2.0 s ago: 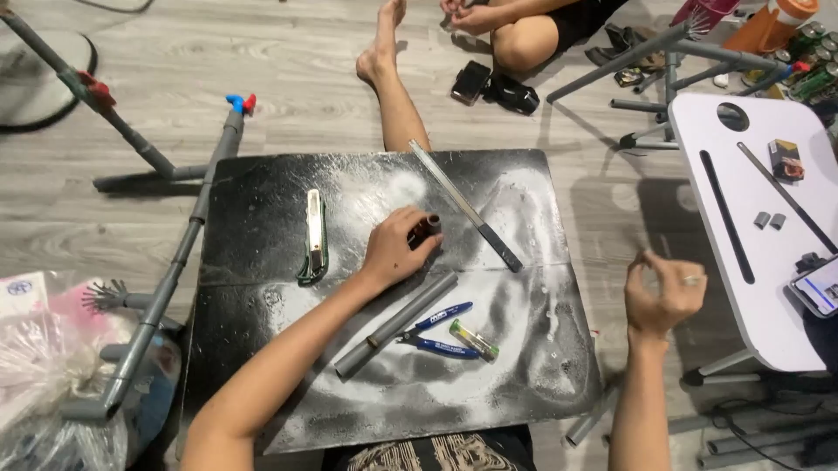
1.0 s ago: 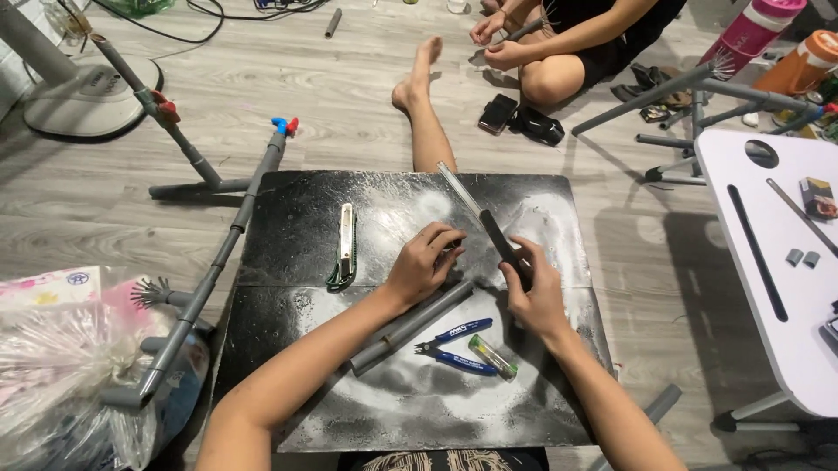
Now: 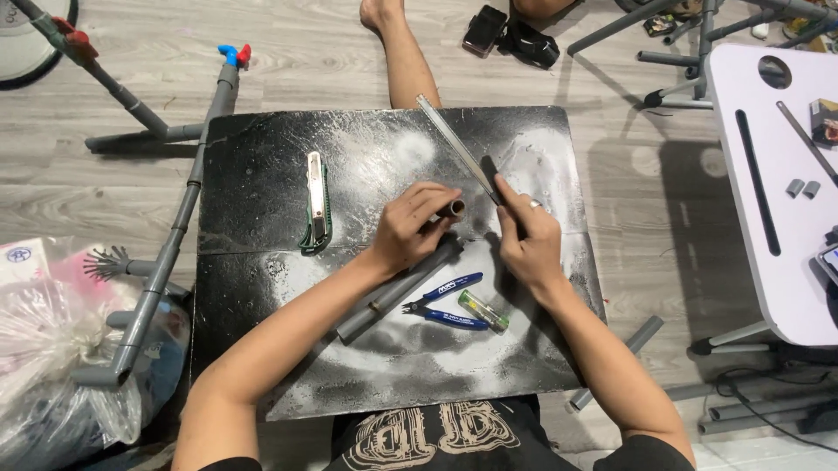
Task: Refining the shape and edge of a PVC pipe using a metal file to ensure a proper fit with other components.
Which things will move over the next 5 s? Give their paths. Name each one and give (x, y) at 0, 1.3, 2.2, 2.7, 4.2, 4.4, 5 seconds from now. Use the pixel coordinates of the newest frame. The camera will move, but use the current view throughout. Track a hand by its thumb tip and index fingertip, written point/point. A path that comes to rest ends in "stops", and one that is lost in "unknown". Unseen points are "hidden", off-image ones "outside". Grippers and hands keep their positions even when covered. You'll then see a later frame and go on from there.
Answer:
black flat file: (503, 194) (486, 211) (484, 217) (482, 215) (481, 211) (481, 213) (476, 218)
short gray PVC pipe piece: (446, 211) (436, 199) (443, 198) (447, 205) (422, 206) (430, 203) (427, 196)
left hand: (459, 214)/(463, 193) (441, 198)/(455, 179) (435, 195)/(456, 179) (433, 192)/(452, 178) (431, 211)/(433, 196) (437, 212)/(435, 195) (427, 196)/(440, 180)
right hand: (503, 209)/(495, 177) (489, 223)/(476, 197) (491, 232)/(478, 206) (487, 229)/(476, 204) (481, 227)/(483, 201) (487, 227)/(475, 209) (486, 231)/(468, 220)

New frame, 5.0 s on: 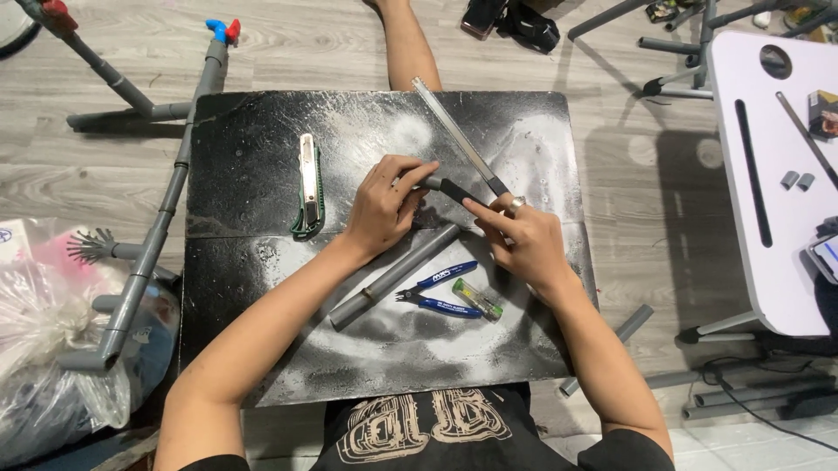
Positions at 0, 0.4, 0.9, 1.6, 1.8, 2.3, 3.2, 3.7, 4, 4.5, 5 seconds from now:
black flat file: (474, 205) (485, 207) (493, 207) (494, 215) (497, 220) (498, 228) (507, 238) (511, 236) (511, 240) (505, 243) (524, 234)
short gray PVC pipe piece: (424, 182) (428, 190) (433, 200) (431, 210) (433, 215) (434, 221) stops
left hand: (424, 183)/(438, 166) (432, 192)/(445, 182) (437, 198)/(446, 193) (445, 215)/(449, 201) (447, 217)/(450, 203) (450, 219)/(455, 213) (450, 231)/(455, 215) (448, 228)/(455, 219) stops
right hand: (483, 219)/(466, 207) (504, 212)/(489, 206) (508, 211)/(489, 211) (491, 213)/(473, 217) (484, 219)/(469, 216) (477, 224)/(469, 217) (463, 236)/(462, 215) (466, 226)/(465, 225) (465, 231)/(461, 219) (465, 230)/(463, 227) (472, 220)/(465, 224)

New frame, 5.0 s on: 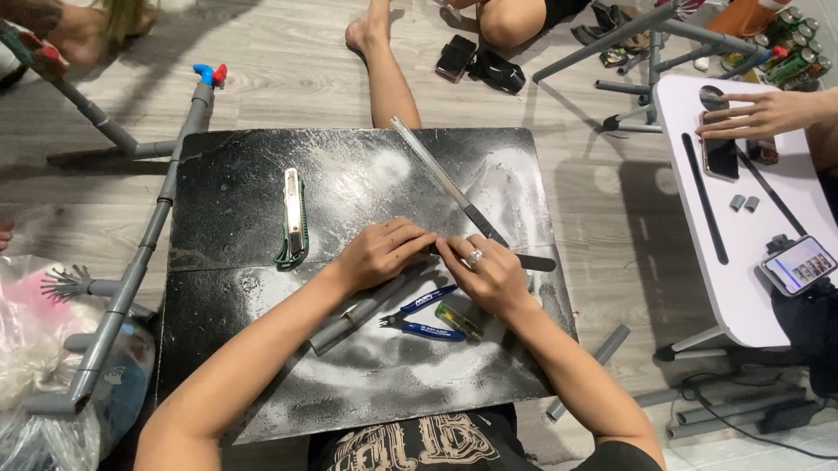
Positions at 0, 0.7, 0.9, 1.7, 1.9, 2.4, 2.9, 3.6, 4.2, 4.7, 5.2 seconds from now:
black flat file: (498, 256) (483, 266) (490, 251) (490, 258) (497, 249) (481, 261) (491, 251) (487, 254) (497, 249) (488, 258) (492, 250)
right hand: (449, 245)/(443, 249) (441, 255)/(447, 242) (453, 242)/(441, 244) (448, 250)/(444, 247) (457, 247)/(443, 244) (443, 251)/(442, 245) (453, 243)/(444, 246) (446, 251)/(445, 239) (444, 247)/(445, 252) (442, 249)/(438, 245) (449, 244)/(453, 234)

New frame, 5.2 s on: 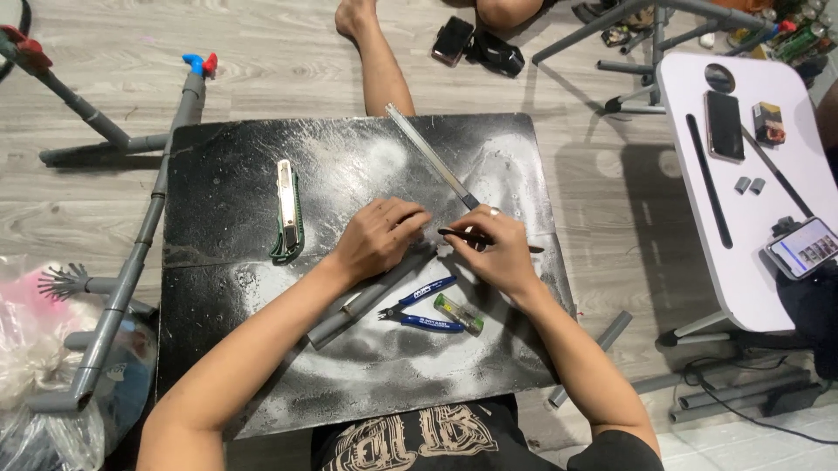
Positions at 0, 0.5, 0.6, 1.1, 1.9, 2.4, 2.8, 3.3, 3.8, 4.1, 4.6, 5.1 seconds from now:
black flat file: (490, 241) (506, 240) (507, 242) (505, 249) (504, 248) (506, 248) (508, 248) (508, 247) (509, 249) (517, 244) (506, 236) (483, 240)
left hand: (425, 228)/(427, 219) (425, 230)/(418, 227) (425, 229)/(418, 227) (418, 221)/(416, 223) (421, 223)/(416, 199) (391, 184)/(378, 163) (382, 188)/(378, 174) (384, 189)/(386, 198) (385, 187)/(384, 203) (407, 214)/(410, 190) (417, 224)/(426, 212) (421, 235)/(430, 225)
right hand: (446, 235)/(450, 226) (445, 241)/(469, 248) (451, 235)/(474, 248) (460, 227)/(469, 234) (456, 237)/(459, 226) (457, 236)/(458, 225) (459, 234)/(461, 224) (461, 234)/(463, 222) (455, 230)/(463, 220) (472, 229)/(461, 215) (462, 229)/(445, 213) (446, 240)/(430, 231)

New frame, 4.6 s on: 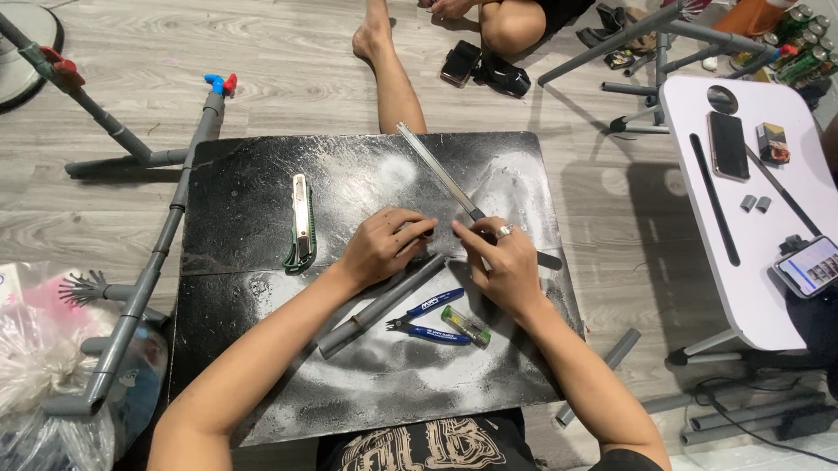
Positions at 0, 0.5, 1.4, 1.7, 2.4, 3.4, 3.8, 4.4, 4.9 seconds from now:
black flat file: (513, 249) (491, 252) (517, 241) (499, 244) (506, 242) (511, 240) (515, 237) (505, 241) (505, 241)
right hand: (470, 241)/(453, 225) (455, 252)/(439, 243) (471, 238)/(454, 233) (458, 248)/(439, 245) (471, 242)/(444, 235) (470, 242)/(450, 239) (470, 239)/(451, 238) (463, 248)/(443, 245) (463, 243)/(448, 241)

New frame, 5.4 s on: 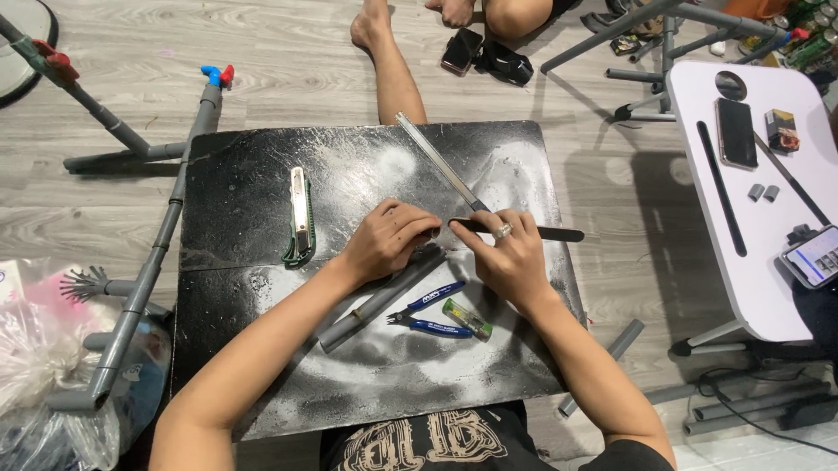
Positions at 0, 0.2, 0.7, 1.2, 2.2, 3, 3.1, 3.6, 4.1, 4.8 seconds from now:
black flat file: (519, 230) (501, 238) (508, 237) (507, 241) (502, 246) (503, 242) (506, 242) (497, 250) stops
right hand: (474, 231)/(452, 226) (462, 242)/(441, 240) (461, 240)/(446, 238) (462, 237)/(450, 235) (461, 239)/(455, 236) (464, 245)/(446, 233) (467, 246)/(448, 234) (463, 244)/(444, 234) (456, 250)/(438, 239) (459, 245)/(435, 235)

